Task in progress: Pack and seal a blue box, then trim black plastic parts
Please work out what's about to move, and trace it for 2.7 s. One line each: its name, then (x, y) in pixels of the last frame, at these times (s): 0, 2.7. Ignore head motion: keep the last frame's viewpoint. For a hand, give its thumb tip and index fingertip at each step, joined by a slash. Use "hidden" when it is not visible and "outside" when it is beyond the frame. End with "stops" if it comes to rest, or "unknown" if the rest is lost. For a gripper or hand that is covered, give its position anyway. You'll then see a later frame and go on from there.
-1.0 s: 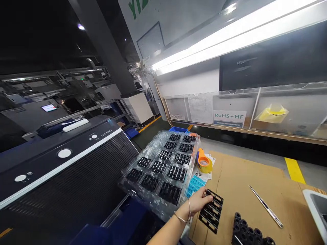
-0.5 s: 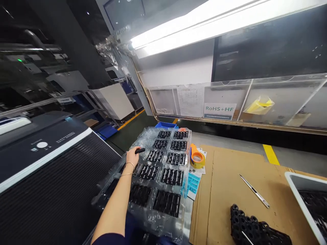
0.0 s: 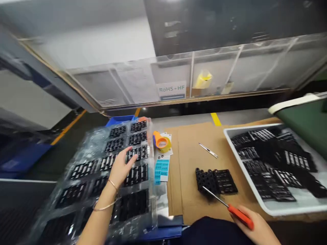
orange-handled metal file: (232, 210) (246, 215)
left hand: (139, 156)/(136, 149) (209, 176)/(203, 164)
right hand: (231, 215)/(235, 223) (244, 216)/(248, 224)

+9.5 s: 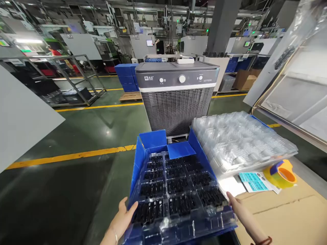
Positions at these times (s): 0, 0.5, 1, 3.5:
clear tray of black parts: (176, 191) (173, 184) (174, 186) (178, 192)
blue corrugated plastic box: (171, 180) (171, 180) (171, 180) (187, 206)
right hand: (226, 190)/(230, 206) (213, 173)/(214, 187) (203, 191)/(207, 195) unknown

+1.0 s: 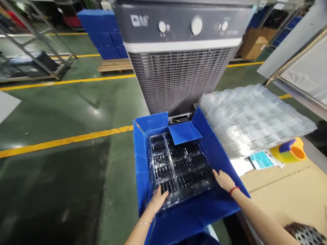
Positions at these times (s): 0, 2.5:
clear tray of black parts: (180, 167) (184, 172)
blue corrugated plastic box: (181, 177) (201, 192)
left hand: (167, 190)/(161, 185) (185, 236)/(185, 223)

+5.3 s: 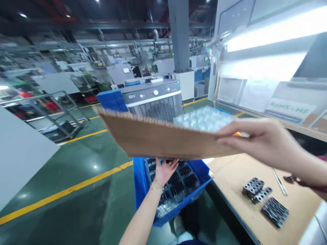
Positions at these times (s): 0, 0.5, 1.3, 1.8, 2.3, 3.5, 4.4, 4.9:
brown cardboard sheet: (166, 138) (161, 170) (163, 171) (168, 170) (166, 168) (162, 164) stops
blue corrugated plastic box: (169, 187) (169, 187) (158, 172) (163, 168) (162, 162) (157, 153) (167, 161) (169, 156)
right hand: (226, 140)/(216, 140) (160, 183)/(150, 182) (205, 193)/(196, 183) (203, 183)/(194, 182) (189, 170)/(188, 170) (179, 199)/(179, 189) (177, 197)/(180, 187) (199, 185)/(207, 187)

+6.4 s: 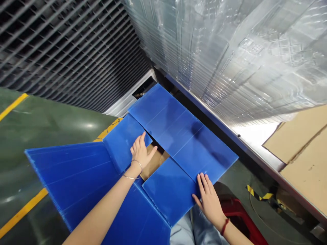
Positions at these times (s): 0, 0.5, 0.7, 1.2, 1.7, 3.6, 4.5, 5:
blue corrugated plastic box: (156, 160) (154, 163) (154, 163) (155, 164) (159, 161) (173, 152) (169, 151) (169, 155)
left hand: (154, 146)/(144, 133) (152, 150)/(150, 138) (151, 149)/(148, 134) (152, 147)/(154, 130) (154, 145)/(157, 131) (156, 139)/(153, 130) (156, 141)/(154, 131) (133, 120)/(126, 110)
right hand: (192, 192)/(198, 175) (191, 189)/(190, 174) (186, 185)/(181, 169) (179, 230)/(167, 201) outside/(167, 231) unknown

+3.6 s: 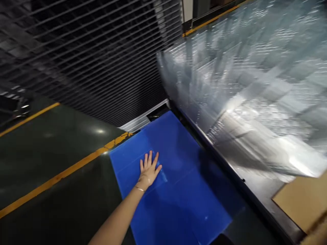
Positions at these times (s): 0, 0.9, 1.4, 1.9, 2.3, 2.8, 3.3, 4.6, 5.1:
orange and blue tape dispenser: hidden (176, 191) (177, 193) (176, 190) (144, 147) (145, 147) (146, 149) (144, 142) (143, 144)
left hand: (159, 163)/(158, 153) (159, 165)/(159, 154) (142, 139)/(139, 129) (144, 137)/(146, 129) (144, 137)/(146, 130) (143, 133)/(147, 139) (146, 140)/(146, 141) (148, 134)/(148, 134) (148, 127)/(151, 132)

